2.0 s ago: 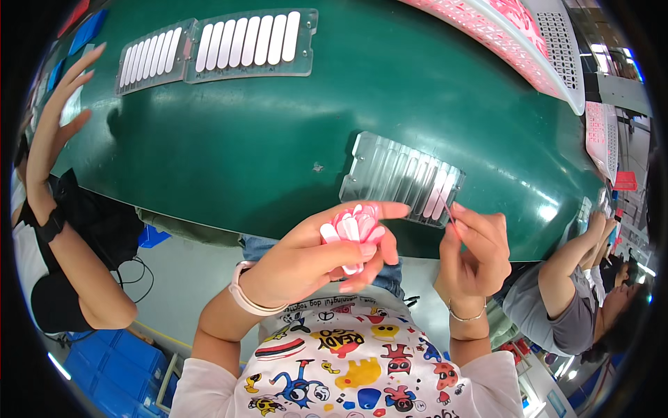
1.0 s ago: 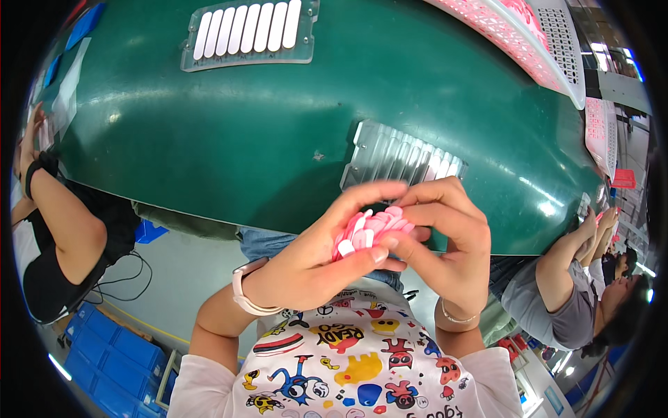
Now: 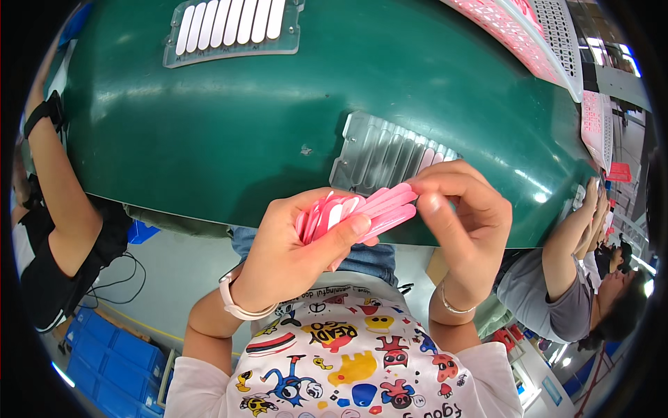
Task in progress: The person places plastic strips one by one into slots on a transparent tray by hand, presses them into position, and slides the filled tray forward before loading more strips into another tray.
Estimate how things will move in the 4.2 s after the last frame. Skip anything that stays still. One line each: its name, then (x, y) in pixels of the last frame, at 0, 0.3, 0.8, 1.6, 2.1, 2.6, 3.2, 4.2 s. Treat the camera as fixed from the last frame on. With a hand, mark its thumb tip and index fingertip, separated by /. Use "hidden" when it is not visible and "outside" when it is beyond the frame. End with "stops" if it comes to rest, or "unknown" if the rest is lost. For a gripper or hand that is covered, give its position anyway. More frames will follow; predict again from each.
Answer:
bunch of pink and white strips: (350, 214) (342, 212) (295, 187) (298, 199) (300, 203) (310, 205) (274, 197) (270, 196)
pink and white plastic strip: hidden (394, 215) (412, 172) stops
pink and white plastic strip: hidden hidden hidden hidden hidden (383, 215) (392, 164) (394, 155)
left hand: (365, 215)/(371, 214) (365, 213)/(363, 218) (313, 181)/(311, 188) (324, 188)/(314, 201) (324, 195)/(312, 206) (344, 206)/(338, 207) (313, 185)/(302, 184) (304, 190)/(300, 202)
right hand: (413, 199)/(417, 193) (403, 211)/(405, 206) (401, 212)/(411, 190) (430, 180)/(441, 173) (394, 201)/(407, 182) (384, 223)/(393, 205) (404, 149)/(415, 136) (408, 157)/(418, 148)

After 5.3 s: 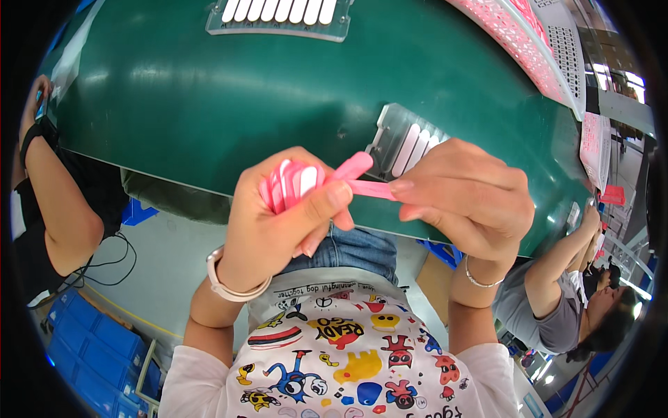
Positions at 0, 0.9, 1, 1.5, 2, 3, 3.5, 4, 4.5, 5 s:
bunch of pink and white strips: (297, 183) (237, 228) (230, 221) (207, 221) (203, 209) (216, 172) (232, 170) (128, 123) (226, 165) (125, 172)
transparent slotted tray: (422, 153) (422, 153) (421, 148) (391, 27) (322, 2) stops
transparent slotted tray: hidden hidden hidden hidden hidden hidden (51, 89) (51, 89) (168, 87) (230, 133)
pink and white plastic strip: (372, 189) outside stops
left hand: (341, 183)/(334, 194) (272, 222)/(275, 229) (266, 215)/(269, 223) (227, 210)/(233, 215) (224, 196)/(229, 203) (246, 155)/(251, 159) (264, 157)/(271, 158) (134, 106)/(137, 91) (216, 170)/(211, 156) (141, 155)/(145, 158)
right hand: (405, 208)/(407, 192) (411, 132)/(431, 77) (407, 177)/(432, 103) (386, 64)/outside (313, 42)/outside (326, 210)/(327, 202) (299, 234)/(308, 225) (315, 214)/(315, 212) (342, 188)/(337, 181) (398, 227)/(376, 189)

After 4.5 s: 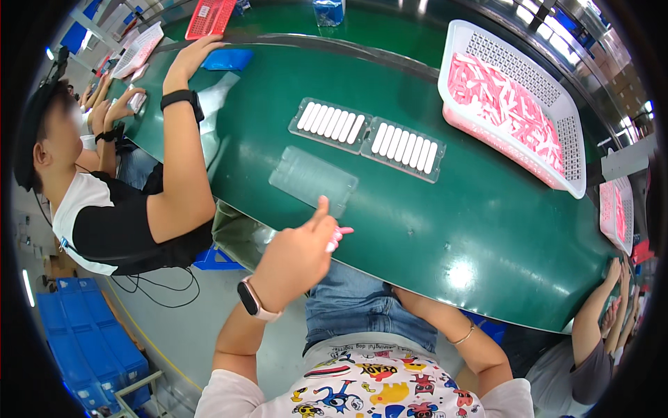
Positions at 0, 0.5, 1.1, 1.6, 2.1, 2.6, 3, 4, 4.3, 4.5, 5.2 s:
bunch of pink and white strips: (335, 238) (263, 221) (337, 245) (377, 262) (393, 270) (415, 282) (398, 274) (405, 285) (401, 276) stops
transparent slotted tray: (313, 181) (339, 220) (391, 233) (432, 254) stops
pink and white plastic strip: hidden (440, 280) (456, 256) (463, 257) stops
pink and white plastic strip: hidden hidden hidden hidden hidden (447, 284) (453, 253) (458, 252) stops
pink and white plastic strip: hidden hidden hidden hidden hidden hidden hidden (441, 288) (450, 252) stops
left hand: (327, 240)/(326, 230) (280, 215)/(278, 217) (351, 238)/(353, 237) (394, 258)/(386, 258) (415, 271)/(402, 276) (441, 296)/(429, 297) (422, 275)/(426, 275) (430, 292)/(421, 300) (428, 283)/(429, 286) (427, 277)/(433, 279) (425, 281)/(426, 277)
right hand: (402, 274)/(398, 269) (439, 290)/(426, 264) (456, 269)/(444, 257) (456, 276)/(466, 252) (446, 285)/(468, 258) (450, 306)/(454, 294) (457, 253)/(466, 238) (441, 301)/(444, 288) (460, 249)/(462, 243) (454, 246)/(460, 235) (461, 263)/(466, 259)

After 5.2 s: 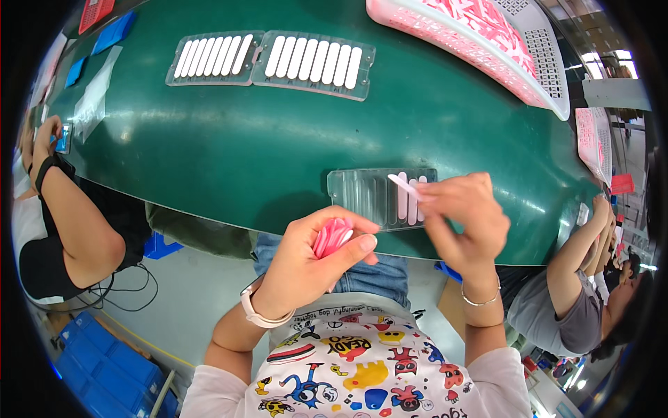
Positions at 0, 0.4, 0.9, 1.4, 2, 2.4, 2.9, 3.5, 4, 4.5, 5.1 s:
bunch of pink and white strips: (333, 237) (316, 232) (312, 239) (329, 232) (338, 236) (349, 253) (329, 236) (339, 249) (313, 230) (314, 239) (296, 245)
pink and white plastic strip: (407, 187) (392, 206) (392, 203) stops
pink and white plastic strip: hidden hidden hidden hidden hidden (375, 242) (383, 201) (380, 207) stops
pink and white plastic strip: hidden hidden hidden hidden hidden hidden hidden hidden (362, 240) (352, 256) (360, 245)
left hand: (371, 243)/(374, 235) (351, 233)/(355, 225) (343, 240)/(349, 230) (345, 234)/(362, 204) (360, 233)/(375, 226) (374, 255)/(388, 250) (346, 235)/(354, 230) (363, 256)/(371, 241) (340, 226)/(343, 221) (342, 236)/(332, 235) (331, 235)/(314, 235)
right hand: (420, 210)/(426, 207) (395, 245)/(400, 234) (392, 246)/(405, 208) (411, 229)/(418, 204) (403, 239)/(417, 206) (386, 235)/(384, 225) (384, 235)/(396, 230) (385, 244)/(379, 229) (386, 271)/(376, 266) (366, 278)/(355, 281) (366, 272)/(371, 258)

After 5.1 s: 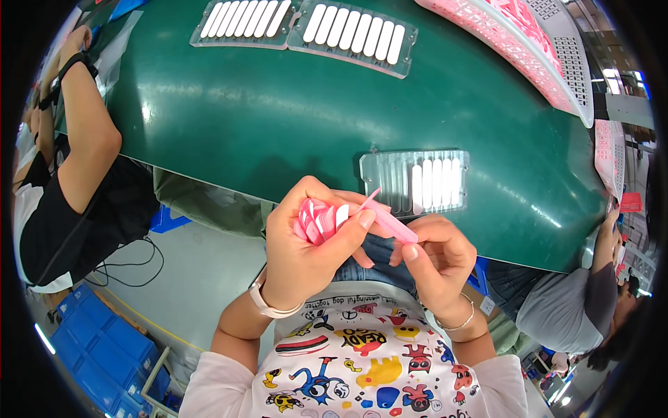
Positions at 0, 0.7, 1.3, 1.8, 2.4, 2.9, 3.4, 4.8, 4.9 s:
bunch of pink and white strips: (326, 219) (324, 206) (308, 201) (309, 203) (325, 214) (295, 197) (303, 195) (331, 240) (330, 240)
pink and white plastic strip: (395, 225) (397, 213) (414, 195) (403, 180) stops
pink and white plastic strip: hidden hidden (372, 208) (371, 212) (396, 195) (394, 189) (394, 175) (392, 184) (392, 184)
left hand: (366, 212)/(346, 210) (363, 195)/(345, 199) (340, 187)/(324, 195) (344, 193)/(328, 196) (367, 202)/(349, 200) (328, 185)/(321, 187) (338, 185)/(329, 185) (319, 239)/(326, 228) (317, 240)/(325, 228)
right hand: (394, 255)/(402, 241) (413, 229)/(402, 214) (427, 215)/(431, 198) (391, 234)/(416, 196) (415, 203)/(420, 190) (402, 228)/(405, 223) (406, 219)/(395, 195) (367, 215)/(363, 207) (368, 217)/(364, 209)

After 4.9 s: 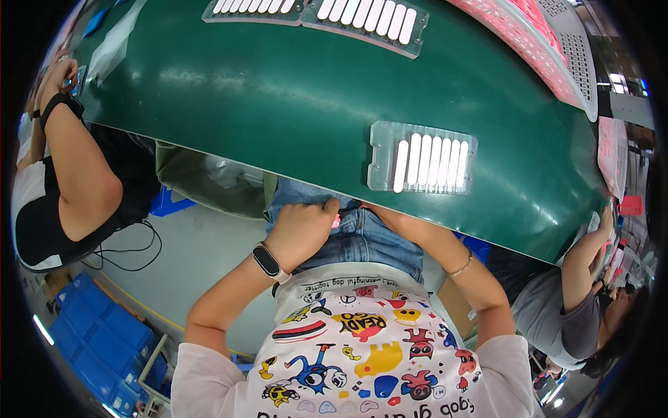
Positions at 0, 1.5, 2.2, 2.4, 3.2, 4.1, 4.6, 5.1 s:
bunch of pink and white strips: (335, 222) (340, 194) (302, 184) (302, 182) (332, 198) (314, 190) stops
pink and white plastic strip: (401, 166) (401, 166) (396, 157) (394, 156) (401, 166) (392, 157) (400, 146) (400, 146)
left hand: (321, 220)/(330, 209) (372, 188)/(369, 190) (332, 162)/(329, 171) (334, 161)/(331, 170) (366, 191)/(360, 189) (350, 177)/(343, 182) (354, 173)/(346, 178) (353, 173)/(345, 178)
right hand: (374, 198)/(370, 190) (426, 204)/(430, 188) (397, 195)/(398, 176) (391, 199)/(397, 173) (407, 202)/(415, 170) (394, 199)/(401, 188) (397, 197)/(409, 167) (388, 214)/(405, 182)

